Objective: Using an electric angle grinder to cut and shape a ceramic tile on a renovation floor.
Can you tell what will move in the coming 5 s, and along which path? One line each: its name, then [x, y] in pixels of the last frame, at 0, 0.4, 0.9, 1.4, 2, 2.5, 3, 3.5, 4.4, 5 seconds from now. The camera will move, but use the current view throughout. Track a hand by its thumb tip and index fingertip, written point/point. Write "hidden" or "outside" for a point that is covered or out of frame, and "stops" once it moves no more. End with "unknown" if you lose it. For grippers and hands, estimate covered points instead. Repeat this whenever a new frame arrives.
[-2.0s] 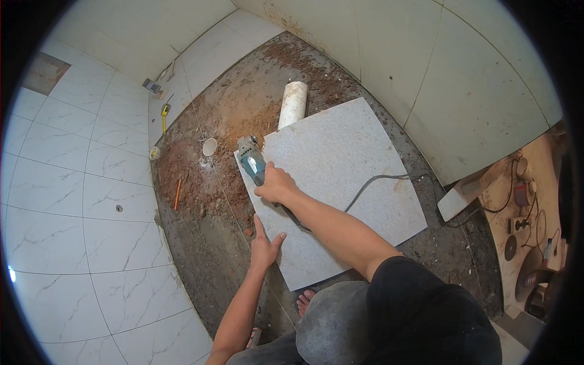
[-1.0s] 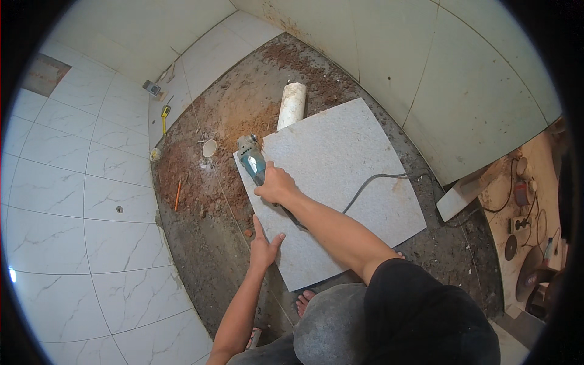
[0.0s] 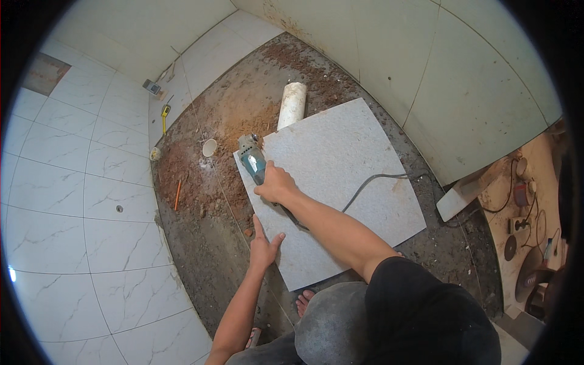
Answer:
teal corded angle grinder: [254, 162] [254, 160] [254, 160] [253, 157] [254, 157] [254, 158] [254, 159] [255, 157] [232, 170] [236, 149]
right hand: [260, 190]/[271, 171] [260, 189]/[271, 171] [260, 189]/[272, 169] [261, 185]/[272, 165] [260, 184]/[272, 165] [261, 186]/[273, 168] [262, 186]/[272, 166] [262, 184]/[273, 165] [244, 197]/[251, 177] [241, 180]/[246, 156]

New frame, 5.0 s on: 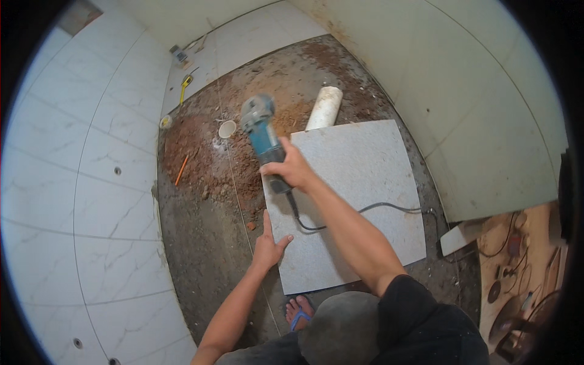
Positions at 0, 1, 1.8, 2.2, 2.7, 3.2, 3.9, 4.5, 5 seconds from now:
teal corded angle grinder: [264, 139] [298, 146] [283, 153] [275, 151] [288, 152] [299, 152] [297, 152] [298, 152] [305, 148]
left hand: [290, 239]/[261, 212] [332, 185]/[324, 183] [316, 188]/[312, 186] [302, 190]/[297, 180] [314, 192]/[308, 179] [322, 197]/[307, 187] [325, 195]/[315, 198] [325, 194]/[316, 199] [327, 192]/[327, 186]
right hand: [262, 172]/[271, 148] [292, 163]/[303, 154] [283, 167]/[293, 157] [271, 167]/[278, 151] [288, 176]/[296, 157] [298, 176]/[308, 161] [298, 175]/[309, 160] [299, 174]/[310, 160] [308, 168]/[313, 164]

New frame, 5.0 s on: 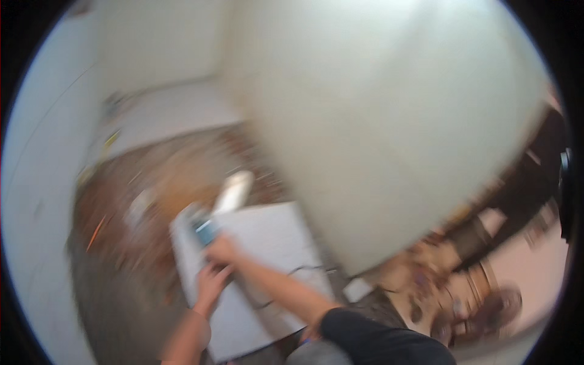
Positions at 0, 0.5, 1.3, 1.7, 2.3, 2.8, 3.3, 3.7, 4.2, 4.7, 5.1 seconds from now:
teal corded angle grinder: [206, 232] [191, 235] [193, 235] [191, 235] [200, 234] [200, 234] [199, 235] [195, 236] [189, 238] stops
left hand: [230, 269]/[229, 265] [213, 271]/[207, 264] [215, 269]/[211, 262] [215, 273]/[213, 267] [224, 271]/[218, 276] [225, 271]/[217, 276] [226, 272]/[218, 277] [222, 273]/[216, 279] [213, 277]/[209, 274] stops
right hand: [208, 250]/[211, 247] [193, 255]/[200, 240] [194, 254]/[202, 240] [191, 255]/[198, 243] [200, 254]/[210, 242] [201, 255]/[210, 242] [201, 256]/[210, 243] [196, 255]/[208, 242] [191, 261]/[202, 249] stops

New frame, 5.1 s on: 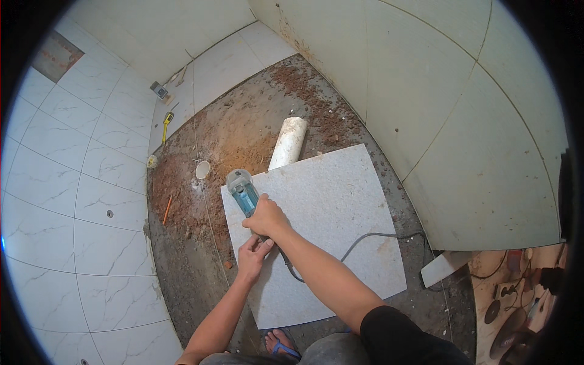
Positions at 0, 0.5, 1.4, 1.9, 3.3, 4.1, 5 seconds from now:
teal corded angle grinder: [245, 197] [245, 198] [248, 197] [250, 198] [252, 198] [258, 195] [257, 195]
left hand: [272, 241]/[270, 241] [271, 240]/[269, 243] [275, 241]/[273, 239] [276, 240]/[274, 240] [278, 239]/[277, 242] [286, 239]/[283, 241] [286, 240]/[283, 240]
right hand: [249, 224]/[265, 202] [249, 224]/[264, 204] [252, 224]/[267, 204] [253, 223]/[268, 203] [257, 222]/[272, 200] stops

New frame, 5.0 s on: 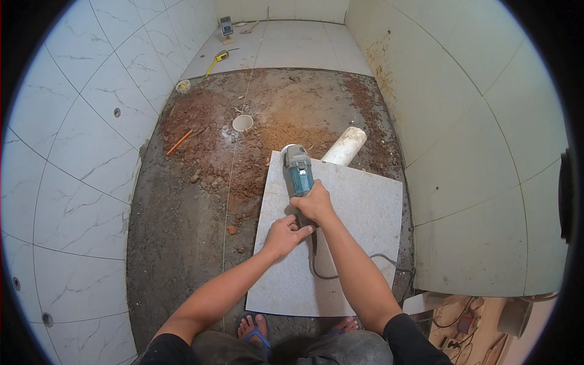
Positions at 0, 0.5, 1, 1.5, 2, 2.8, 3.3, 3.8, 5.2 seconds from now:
left hand: [309, 231]/[302, 229] [311, 229]/[301, 230] [308, 229]/[302, 229] [309, 229]/[302, 231] [301, 226]/[293, 231] stops

